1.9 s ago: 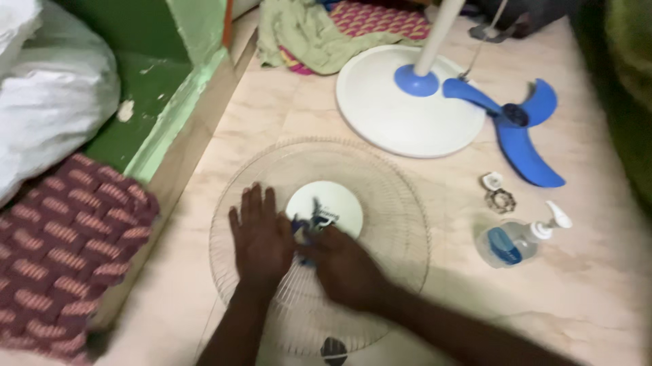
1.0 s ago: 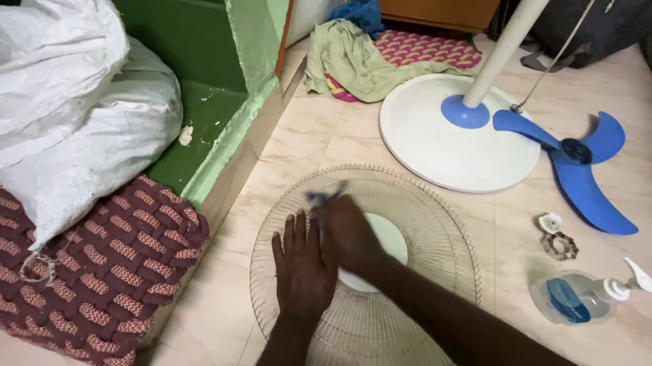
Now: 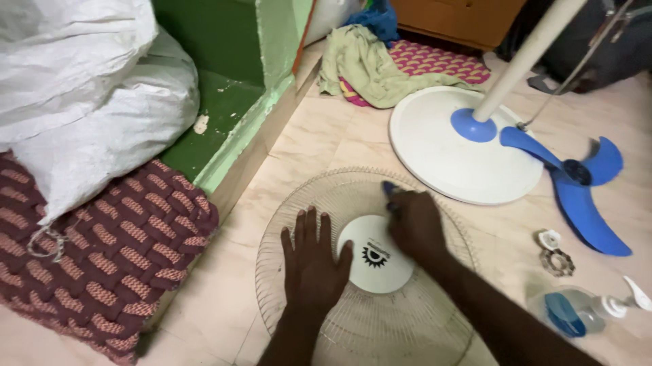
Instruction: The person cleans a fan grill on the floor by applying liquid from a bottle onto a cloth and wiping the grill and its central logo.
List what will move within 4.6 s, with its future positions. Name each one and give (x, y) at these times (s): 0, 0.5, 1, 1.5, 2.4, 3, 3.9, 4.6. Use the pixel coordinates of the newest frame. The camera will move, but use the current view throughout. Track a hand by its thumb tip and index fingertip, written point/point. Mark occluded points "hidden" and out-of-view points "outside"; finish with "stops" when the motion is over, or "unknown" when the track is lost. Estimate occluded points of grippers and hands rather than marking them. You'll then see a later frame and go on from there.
round wire fan grill with white logo disc: (370, 266) (376, 264) (379, 264) (381, 267) (372, 271) (353, 258) (355, 252) (356, 253)
small blue cleaning cloth: (392, 195) (375, 193) (384, 210) (390, 202) (417, 290) (401, 274) (420, 229) (386, 270)
left hand: (348, 243)/(323, 213) (355, 245)/(327, 213) (356, 243)/(329, 211) (358, 244)/(333, 211) (359, 251)/(337, 220) (362, 268)/(339, 233) (369, 272)/(342, 230) (372, 266)/(342, 225)
right hand: (394, 213)/(388, 205) (386, 213)/(371, 201) (392, 228)/(380, 216) (405, 218)/(392, 209) (424, 323)/(410, 300) (414, 299)/(406, 256) (420, 258)/(413, 239) (417, 281)/(399, 267)

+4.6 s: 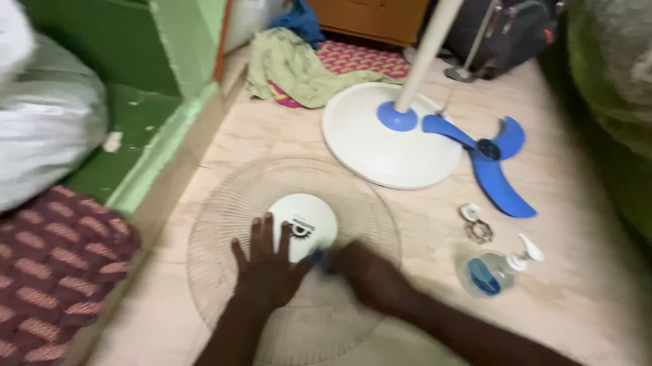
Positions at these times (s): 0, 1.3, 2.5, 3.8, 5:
small blue cleaning cloth: (324, 259) (310, 290) (314, 261) (314, 252) (310, 250)
right hand: (353, 266)/(336, 255) (325, 299)/(316, 281) (325, 287)/(317, 264) (324, 268)/(316, 249) (319, 267)/(311, 246)

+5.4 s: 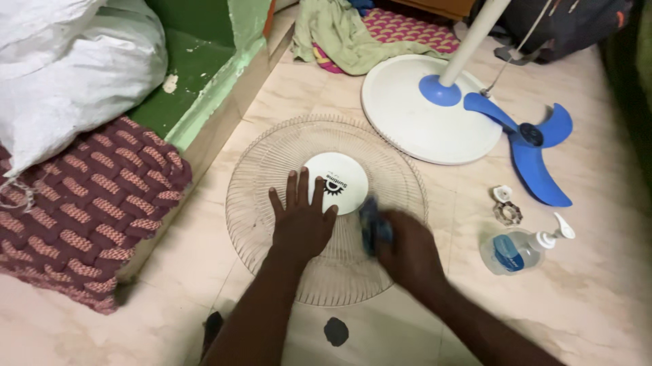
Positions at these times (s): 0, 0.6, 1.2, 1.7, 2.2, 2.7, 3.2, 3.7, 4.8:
round wire fan grill with white logo disc: (329, 201) (329, 203) (328, 201) (332, 202) (331, 207) (329, 200) (322, 220) (310, 230) (308, 208)
small blue cleaning cloth: (373, 226) (392, 190) (379, 177) (358, 213) (356, 244) (337, 269) (396, 220) (373, 202) (374, 193)
left hand: (334, 209)/(317, 178) (336, 209)/(319, 178) (335, 210)/(317, 178) (336, 212)/(319, 179) (335, 214)/(319, 182) (332, 208)/(316, 178) (319, 216)/(311, 186) (334, 225)/(310, 194) (329, 206)/(313, 173)
right hand: (377, 242)/(375, 221) (395, 208)/(397, 192) (381, 201)/(381, 186) (367, 227)/(365, 217) (375, 250)/(374, 235) (356, 260)/(351, 255) (399, 235)/(402, 218) (385, 223)/(381, 209) (373, 217)/(374, 203)

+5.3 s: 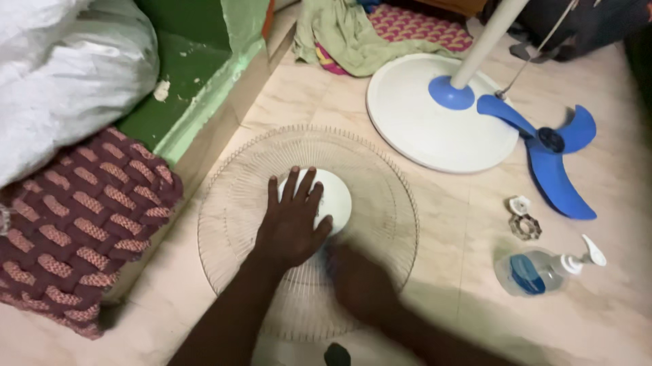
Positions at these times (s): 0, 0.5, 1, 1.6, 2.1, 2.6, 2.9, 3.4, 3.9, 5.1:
small blue cleaning cloth: (330, 259) (320, 282) (333, 286) (375, 228) (373, 231) (367, 229) (374, 245) (371, 226) (350, 212) (354, 212)
left hand: (329, 221)/(316, 185) (330, 220)/(318, 186) (328, 222)/(316, 188) (327, 219)/(315, 185) (332, 218)/(317, 183) (331, 217)/(317, 182) (333, 217)/(317, 183) (324, 225)/(291, 197) stops
right hand: (358, 236)/(362, 223) (337, 281)/(335, 260) (350, 280)/(348, 258) (386, 243)/(382, 227) (391, 251)/(373, 220) (374, 242)/(357, 224) (382, 259)/(367, 241) (373, 244)/(366, 231) (375, 221)/(373, 208) (376, 219)/(369, 213)

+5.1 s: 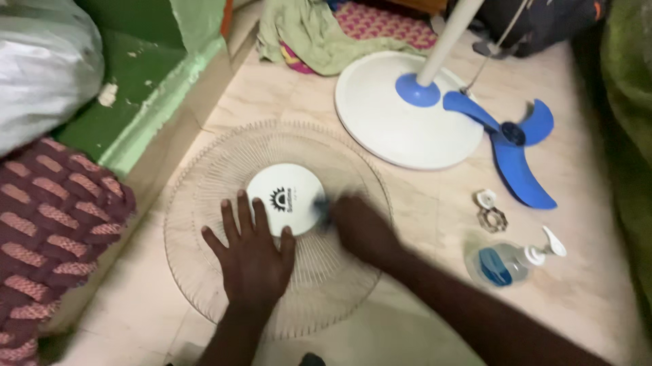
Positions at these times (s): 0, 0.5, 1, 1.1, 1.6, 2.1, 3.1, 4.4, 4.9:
round wire fan grill with white logo disc: (280, 220) (276, 220) (280, 222) (281, 220) (284, 220) (293, 230) (293, 249) stops
small blue cleaning cloth: (323, 211) (345, 191) (368, 191) (357, 202) (338, 224) (364, 226) (316, 257) (291, 304) (263, 185)
left hand: (287, 231)/(252, 202) (285, 230)/(249, 200) (287, 231)/(252, 200) (287, 230)/(252, 199) (286, 233)/(252, 202) (279, 235)/(258, 197) (306, 242)/(282, 201) (296, 236)/(274, 199) (278, 235)/(257, 200)
right hand: (346, 217)/(338, 212) (361, 215)/(354, 200) (380, 210)/(375, 195) (371, 218)/(369, 208) (354, 236)/(351, 224) (371, 241)/(370, 211) (340, 276)/(335, 263) (330, 281)/(324, 270) (285, 197)/(268, 179)

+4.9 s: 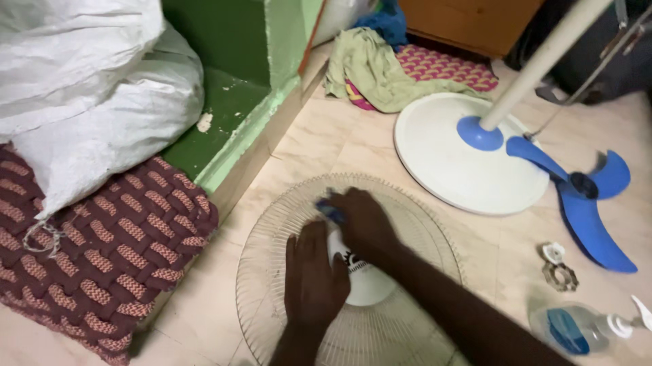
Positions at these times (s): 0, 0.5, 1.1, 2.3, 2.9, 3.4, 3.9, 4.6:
round wire fan grill with white logo disc: (354, 276) (358, 276) (363, 274) (380, 275) (382, 277) (382, 275) (383, 276) (390, 281)
small blue cleaning cloth: (329, 209) (292, 219) (309, 208) (339, 193) (343, 201) (323, 207) (339, 187) (377, 220)
left hand: (341, 260)/(324, 224) (349, 259)/(311, 219) (349, 250)/(316, 219) (364, 251)/(334, 218) (366, 248)/(337, 215) (370, 254)/(341, 213) (366, 249)/(336, 218) (374, 254)/(344, 220)
right hand: (348, 223)/(334, 205) (304, 227)/(296, 212) (327, 225)/(315, 205) (353, 200)/(338, 192) (351, 211)/(341, 200) (349, 211)/(341, 199) (358, 199)/(347, 190) (390, 231)/(380, 214)

